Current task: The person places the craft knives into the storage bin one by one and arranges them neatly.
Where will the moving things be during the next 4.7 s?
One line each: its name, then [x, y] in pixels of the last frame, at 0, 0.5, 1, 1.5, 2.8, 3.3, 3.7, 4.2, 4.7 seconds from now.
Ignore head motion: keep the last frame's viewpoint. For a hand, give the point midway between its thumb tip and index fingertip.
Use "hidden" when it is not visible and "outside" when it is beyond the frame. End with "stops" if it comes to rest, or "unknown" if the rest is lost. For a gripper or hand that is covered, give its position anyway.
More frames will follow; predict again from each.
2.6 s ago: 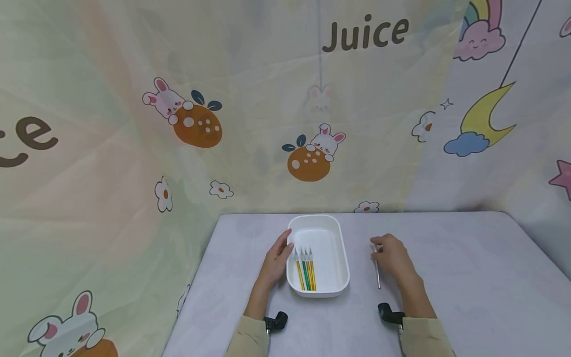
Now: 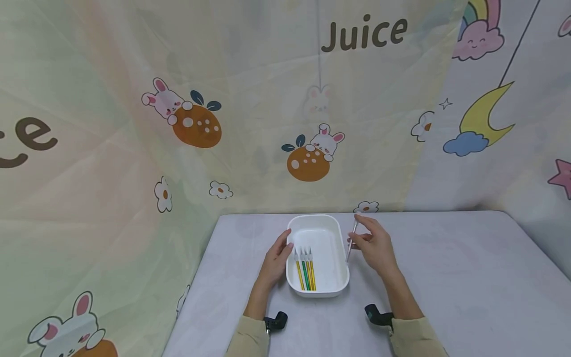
silver craft knife: [352, 240] [343, 243] [330, 247] [321, 251] [316, 262] [317, 267] stops
right hand: [355, 225] [343, 230] [330, 234] [321, 238] [313, 253] [312, 259] stops

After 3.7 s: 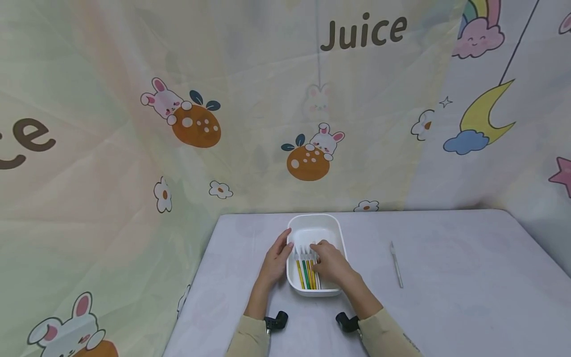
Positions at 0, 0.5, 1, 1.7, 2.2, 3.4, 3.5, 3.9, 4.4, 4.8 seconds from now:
right hand: [312, 259] [312, 261] [311, 261] [312, 256] [310, 250] [341, 231] [342, 232] [351, 230] [361, 230] [368, 232]

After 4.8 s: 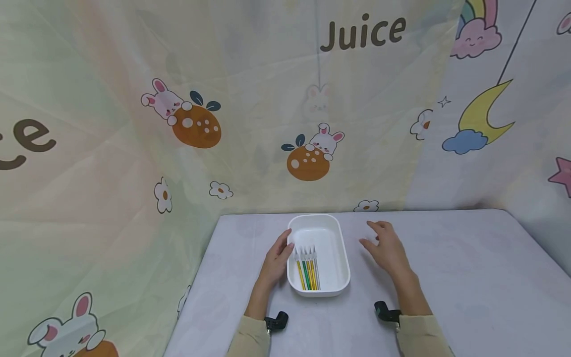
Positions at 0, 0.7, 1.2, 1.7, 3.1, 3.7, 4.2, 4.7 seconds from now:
silver craft knife: [396, 265] [396, 265] [396, 265] [396, 265] [396, 266] [382, 257] [376, 252] [370, 248]
right hand: [368, 232] [379, 234] [383, 236] [386, 245] [388, 247] [383, 241] [377, 235] [371, 231]

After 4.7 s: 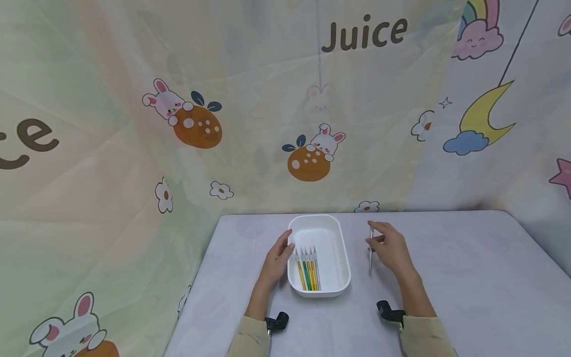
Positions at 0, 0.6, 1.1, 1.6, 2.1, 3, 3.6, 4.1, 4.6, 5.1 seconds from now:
silver craft knife: [370, 249] [363, 243] [352, 241] [343, 242] [335, 245] [327, 250] [322, 253] [318, 255] [317, 257] [318, 259]
right hand: [371, 232] [366, 228] [353, 227] [344, 228] [334, 232] [327, 236] [322, 240] [317, 242] [315, 247] [314, 250]

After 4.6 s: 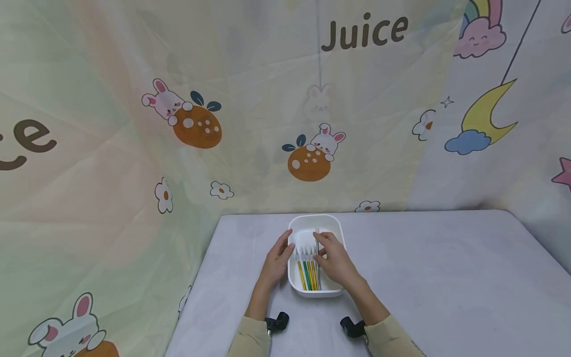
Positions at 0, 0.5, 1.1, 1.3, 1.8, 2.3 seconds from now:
silver craft knife: [318, 257] [318, 259] [319, 263] [320, 265] stops
right hand: [315, 247] [315, 250] [315, 255] [316, 257] stops

